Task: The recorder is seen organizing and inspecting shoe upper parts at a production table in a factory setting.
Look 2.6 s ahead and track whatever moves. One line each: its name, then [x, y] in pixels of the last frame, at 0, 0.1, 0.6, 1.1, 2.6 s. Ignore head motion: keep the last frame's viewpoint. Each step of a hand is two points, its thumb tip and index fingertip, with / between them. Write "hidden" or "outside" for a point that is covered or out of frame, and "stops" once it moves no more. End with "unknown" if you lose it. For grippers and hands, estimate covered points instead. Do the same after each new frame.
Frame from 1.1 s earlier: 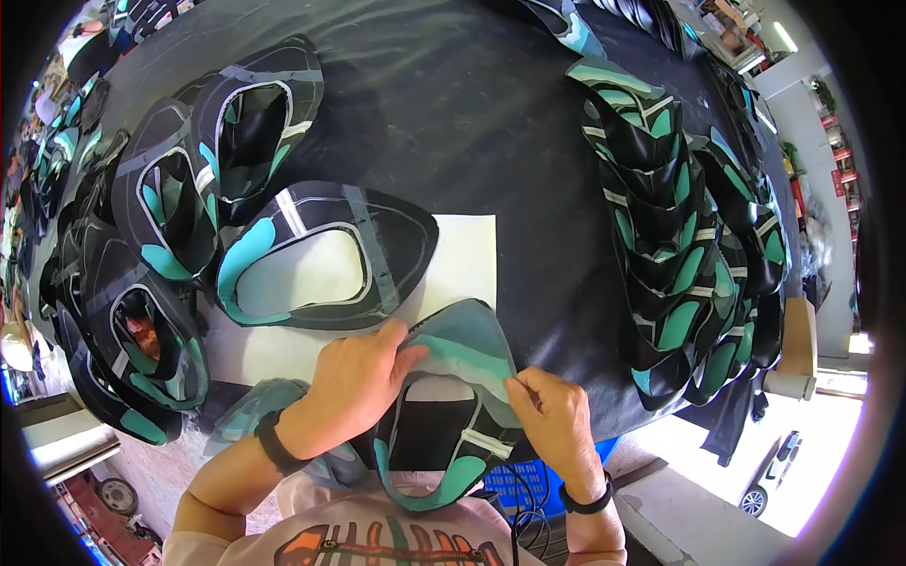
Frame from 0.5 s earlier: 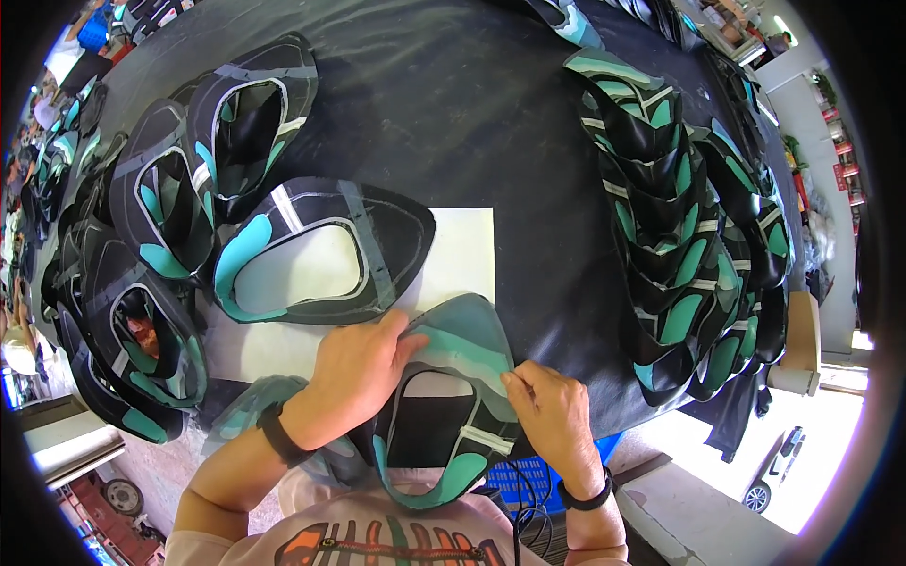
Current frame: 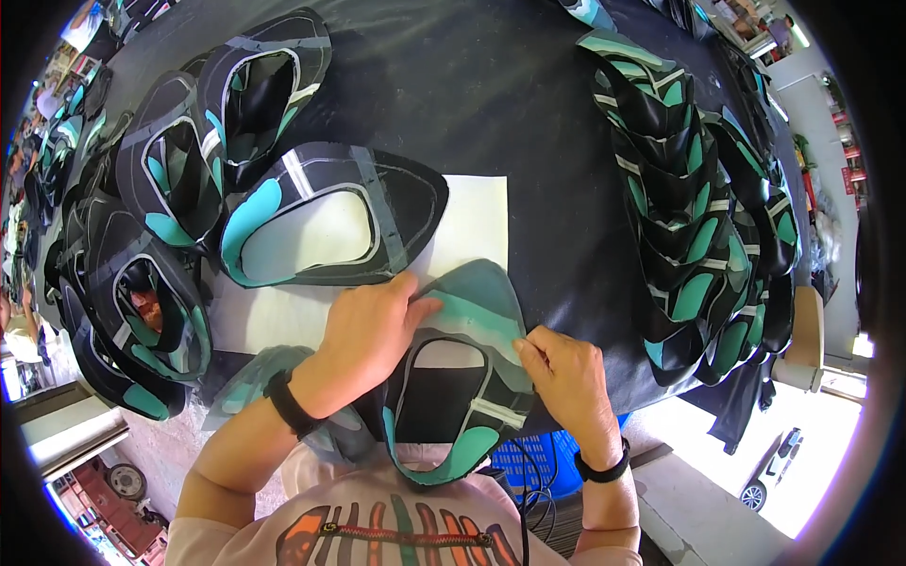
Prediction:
left hand: [432, 305]/[403, 304] [432, 305]/[404, 304] [431, 304]/[400, 302] [410, 316]/[381, 300] [502, 385]/[502, 334]
right hand: [521, 346]/[537, 357] [521, 346]/[537, 358] [517, 344]/[535, 355] [516, 341]/[538, 349] [426, 479]/[430, 458]

